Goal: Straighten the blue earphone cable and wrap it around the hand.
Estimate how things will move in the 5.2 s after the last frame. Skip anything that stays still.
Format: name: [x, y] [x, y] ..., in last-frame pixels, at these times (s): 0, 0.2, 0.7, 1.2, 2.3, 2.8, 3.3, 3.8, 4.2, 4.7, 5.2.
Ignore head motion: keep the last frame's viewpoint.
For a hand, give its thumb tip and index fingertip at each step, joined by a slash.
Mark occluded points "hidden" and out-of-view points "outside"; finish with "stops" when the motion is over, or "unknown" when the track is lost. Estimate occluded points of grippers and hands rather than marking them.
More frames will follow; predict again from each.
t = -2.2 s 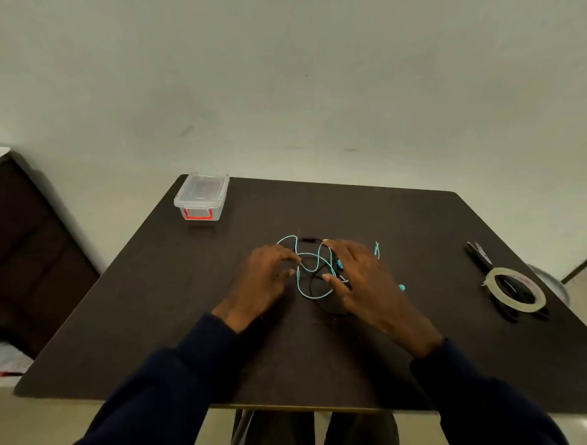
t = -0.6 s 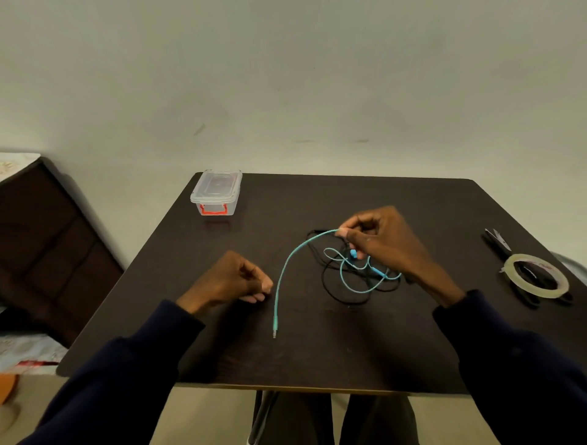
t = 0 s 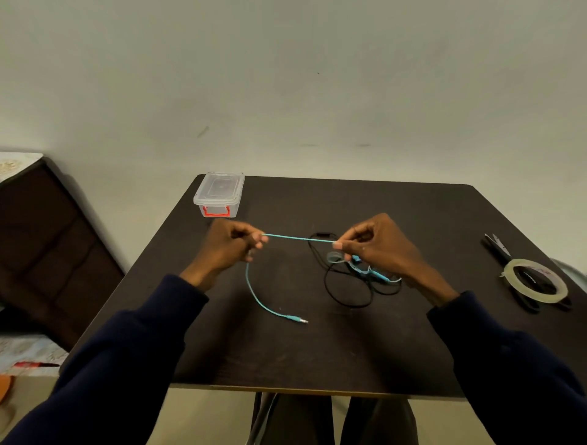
blue wired earphones: [321, 251] [328, 252] [313, 252] [305, 261] [304, 260] [294, 271] [286, 270] [284, 271] [282, 267] [281, 281] [284, 280]
left hand: [259, 233]/[266, 238] [249, 256]/[255, 256] [296, 243]/[299, 246] [263, 252]/[276, 233] [267, 232]/[278, 252] [297, 237]/[293, 225] [257, 251]/[259, 250] [287, 244]/[288, 243] [245, 229]/[252, 233] [295, 250]/[297, 245] [257, 250]/[270, 231]
right hand: [335, 243]/[337, 246] [343, 244]/[344, 247] [313, 241]/[316, 245] [328, 245]/[329, 248] [340, 245]/[343, 250] [298, 239]/[304, 241] [327, 248]/[330, 250] [305, 244]/[311, 249] [323, 246]/[324, 250] [301, 248]/[307, 252] [318, 245]/[319, 250]

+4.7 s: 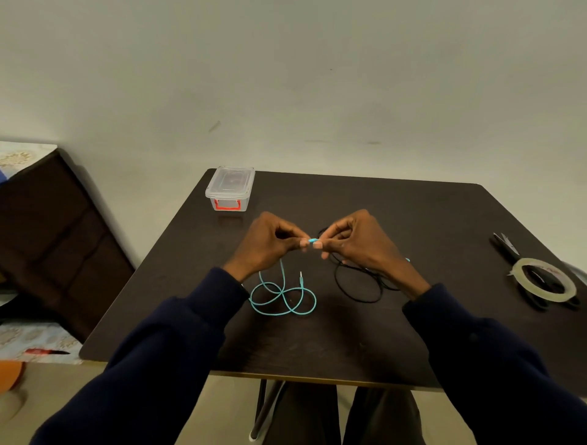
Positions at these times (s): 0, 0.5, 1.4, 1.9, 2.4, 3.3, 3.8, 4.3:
left hand: [307, 244]/[309, 239] [269, 244]/[282, 225] [271, 253]/[263, 239] [287, 256]/[282, 263] [287, 302]/[284, 304] [286, 264]/[289, 262] [275, 239]/[280, 239] [307, 234]/[312, 244]
right hand: [314, 242]/[319, 246] [329, 239]/[330, 244] [303, 250]/[303, 236] [309, 277]/[305, 269] [313, 276]/[307, 271] [319, 248]/[322, 251] [318, 238]/[317, 241] [314, 227]/[317, 227]

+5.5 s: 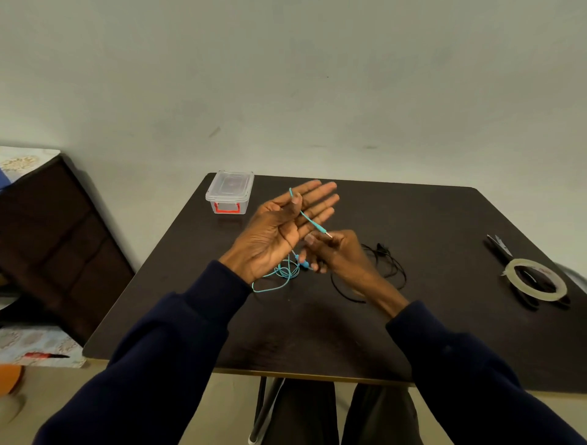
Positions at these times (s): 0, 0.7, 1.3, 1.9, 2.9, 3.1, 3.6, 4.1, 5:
blue wired earphones: [292, 253] [290, 266] [292, 262] [287, 241] [276, 247] [309, 266] [302, 253] [295, 243] [281, 235]
left hand: [305, 199]/[323, 188] [300, 217]/[307, 234] [294, 221]/[306, 230] [275, 188]/[301, 182] [269, 190]/[286, 199] [286, 207]/[301, 236] [285, 207]/[303, 215] [292, 209]/[308, 216] [275, 196]/[294, 202]
right hand: [308, 237]/[298, 246] [304, 208]/[304, 207] [308, 243]/[307, 247] [288, 250]/[275, 256] [277, 259]/[271, 271] [294, 236]/[294, 246] [301, 223]/[295, 227] [294, 249]/[296, 261] [287, 262]/[279, 267]

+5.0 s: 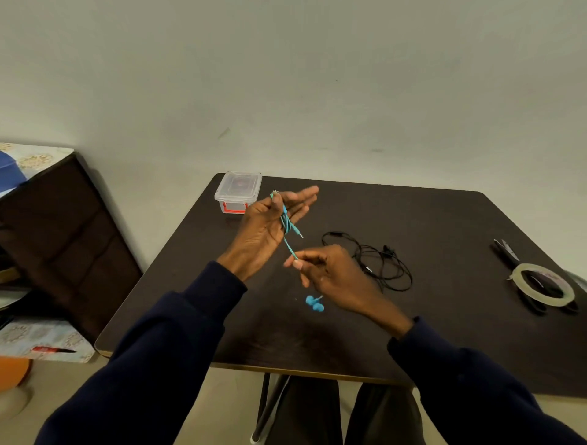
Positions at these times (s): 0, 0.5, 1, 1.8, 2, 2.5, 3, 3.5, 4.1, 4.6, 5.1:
blue wired earphones: [291, 234] [306, 242] [304, 245] [304, 247] [307, 248] [311, 247] [313, 249] [309, 246] [309, 240] [306, 239] [313, 242]
left hand: [286, 196]/[304, 202] [304, 213]/[307, 248] [303, 215]/[302, 241] [307, 227]/[310, 244] [309, 228]/[315, 245] [311, 227]/[315, 244] [315, 227]/[323, 239] [304, 219]/[311, 237] [300, 215]/[308, 228] [299, 215]/[308, 229] [306, 217]/[315, 231]
right hand: [296, 260]/[288, 266] [316, 219]/[314, 217] [315, 231]/[308, 229] [314, 238]/[311, 232] [317, 241]/[314, 234] [321, 241]/[318, 234] [322, 243]/[319, 233] [333, 239]/[325, 231] [329, 240]/[327, 237] [313, 251]/[315, 239] [318, 246]/[317, 234]

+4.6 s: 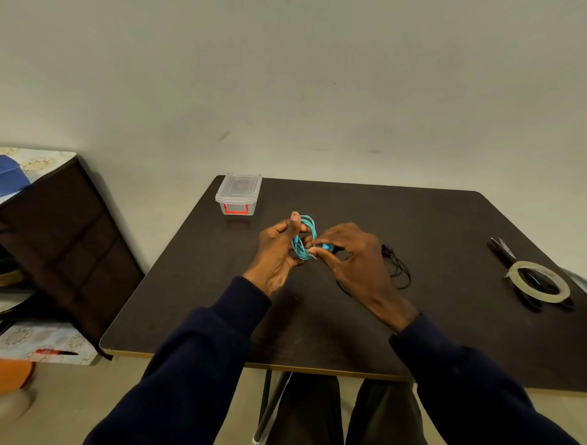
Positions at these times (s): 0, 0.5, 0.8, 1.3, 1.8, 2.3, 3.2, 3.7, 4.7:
blue wired earphones: [305, 239] [312, 241] [311, 243] [322, 243] [325, 245] [326, 248] [321, 247] [327, 245] [325, 253]
left hand: [298, 215]/[307, 228] [305, 217]/[314, 231] [305, 220]/[313, 232] [321, 222]/[327, 235] [317, 223]/[325, 236] [317, 225]/[325, 238] [309, 222]/[320, 243] [323, 221]/[334, 233] [317, 225]/[320, 247]
right hand: [312, 250]/[314, 238] [317, 245]/[316, 233] [318, 252]/[317, 242] [320, 245]/[322, 224] [331, 250]/[324, 239] [339, 254]/[321, 248] [352, 250]/[346, 238] [329, 252]/[330, 245] [336, 261]/[325, 251]

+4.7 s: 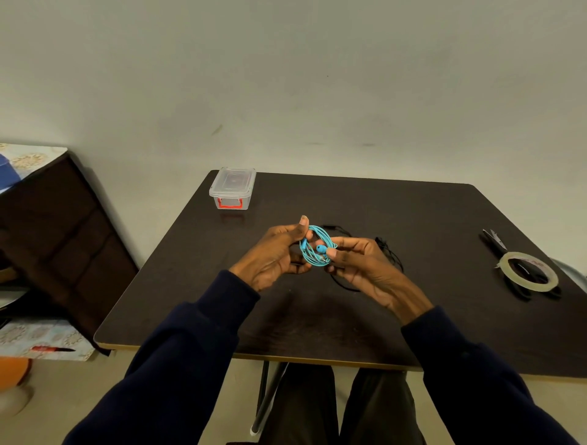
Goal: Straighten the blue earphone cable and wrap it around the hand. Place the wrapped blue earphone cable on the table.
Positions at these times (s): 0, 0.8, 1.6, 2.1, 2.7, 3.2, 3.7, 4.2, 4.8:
blue wired earphones: [317, 246] [314, 250] [327, 296] [331, 296] [331, 272] [315, 273] stops
left hand: [309, 218]/[312, 240] [307, 225]/[315, 243] [317, 286]/[315, 290] [318, 288]/[314, 289] [322, 269]/[316, 269] [306, 267]/[302, 259] [307, 272]/[320, 271] [310, 285]/[310, 279] [309, 272]/[312, 268]
right hand: [328, 253]/[318, 244] [325, 254]/[319, 251] [340, 297]/[341, 293] [341, 293]/[342, 291] [342, 269]/[340, 260] [329, 271]/[325, 260] [337, 280]/[325, 271] [327, 290]/[324, 274] [323, 288]/[320, 273]

